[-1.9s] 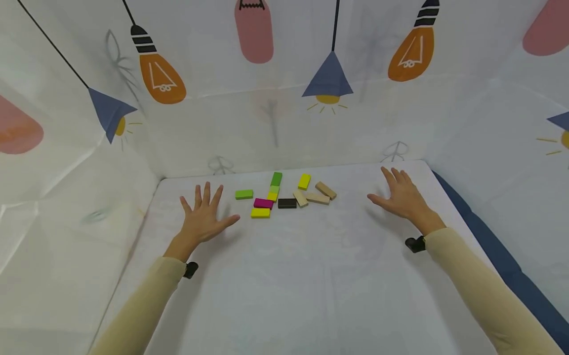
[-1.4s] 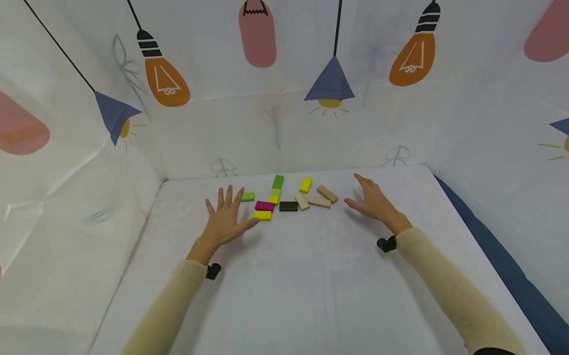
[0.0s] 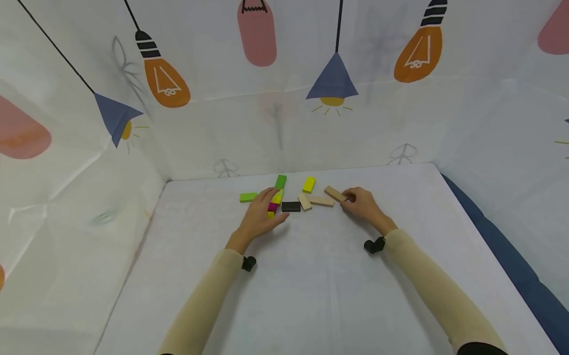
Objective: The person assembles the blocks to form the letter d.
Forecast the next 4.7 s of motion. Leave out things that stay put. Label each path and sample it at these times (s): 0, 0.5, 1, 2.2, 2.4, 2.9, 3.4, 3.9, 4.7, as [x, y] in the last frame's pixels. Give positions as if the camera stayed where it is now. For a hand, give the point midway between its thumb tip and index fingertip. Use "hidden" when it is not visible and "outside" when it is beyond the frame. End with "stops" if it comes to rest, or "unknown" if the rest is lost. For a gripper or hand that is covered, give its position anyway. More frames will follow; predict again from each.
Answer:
long tan wooden block: [335, 194] [352, 199] [352, 199] [352, 200] [352, 204] [344, 225] [345, 228] [343, 230] [343, 232]
long light wooden block: [322, 201] [322, 201] [324, 201] [322, 196] [319, 195] [317, 198] [318, 199] [325, 199] [331, 210]
left hand: [284, 202] [307, 196] [322, 195] [322, 198] [319, 197] [317, 201] [318, 202] [323, 201] [331, 210]
right hand: [345, 200] [364, 204] [358, 203] [359, 203] [359, 207] [352, 228] [349, 233] stops

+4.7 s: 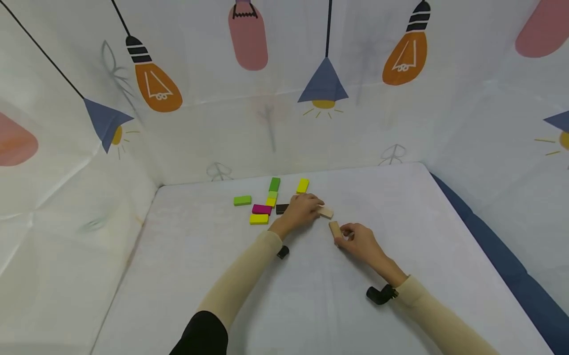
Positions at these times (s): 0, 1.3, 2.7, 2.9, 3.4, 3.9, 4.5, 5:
long tan wooden block: [336, 232] [336, 231] [337, 236] [337, 238] [339, 245] stops
long light wooden block: [325, 211] [325, 212] [332, 217] [333, 219] [336, 225] stops
left hand: [324, 211] [319, 208] [331, 211] [332, 213] [335, 220] [335, 219] [334, 219] [309, 209]
right hand: [341, 237] [341, 238] [341, 243] [341, 245] [343, 252] stops

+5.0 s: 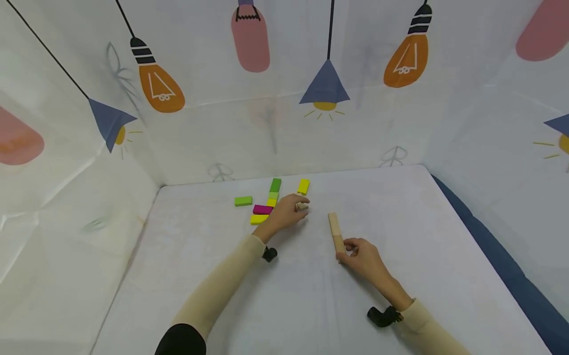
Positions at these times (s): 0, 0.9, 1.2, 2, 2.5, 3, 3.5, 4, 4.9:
dark brown block: [286, 209] [286, 209] [286, 209] [289, 207] [301, 197] [309, 195] [314, 198] [322, 203] [325, 206]
left hand: [310, 210] [287, 207] [287, 209] [290, 209] [302, 199] [312, 196] [316, 198] [323, 203] [327, 206]

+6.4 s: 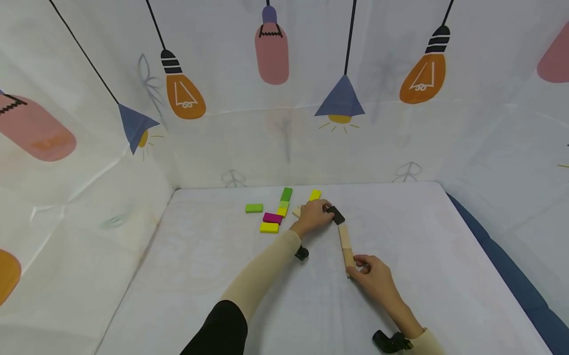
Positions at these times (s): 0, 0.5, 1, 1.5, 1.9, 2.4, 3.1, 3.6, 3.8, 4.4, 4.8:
left hand: [335, 212] [337, 212] [339, 213] [341, 214] [341, 214] [342, 214] [340, 214] [340, 214] [340, 214] [319, 207] [306, 212]

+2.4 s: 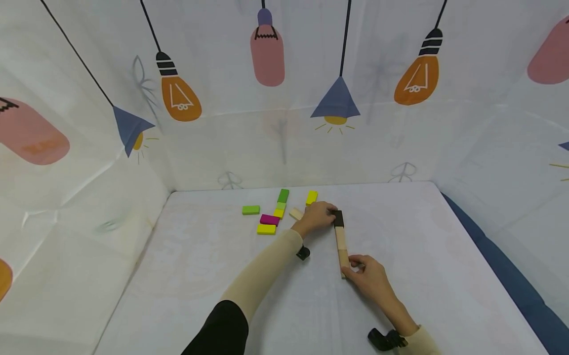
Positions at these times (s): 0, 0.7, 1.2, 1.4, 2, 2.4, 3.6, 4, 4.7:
short cream wooden block: [296, 214] [296, 214] [296, 214] [296, 214] [296, 214] [296, 214] [301, 216] [306, 209] [321, 202]
left hand: [338, 215] [337, 215] [337, 215] [337, 214] [315, 207] [303, 214] [303, 216] [308, 211] [324, 206]

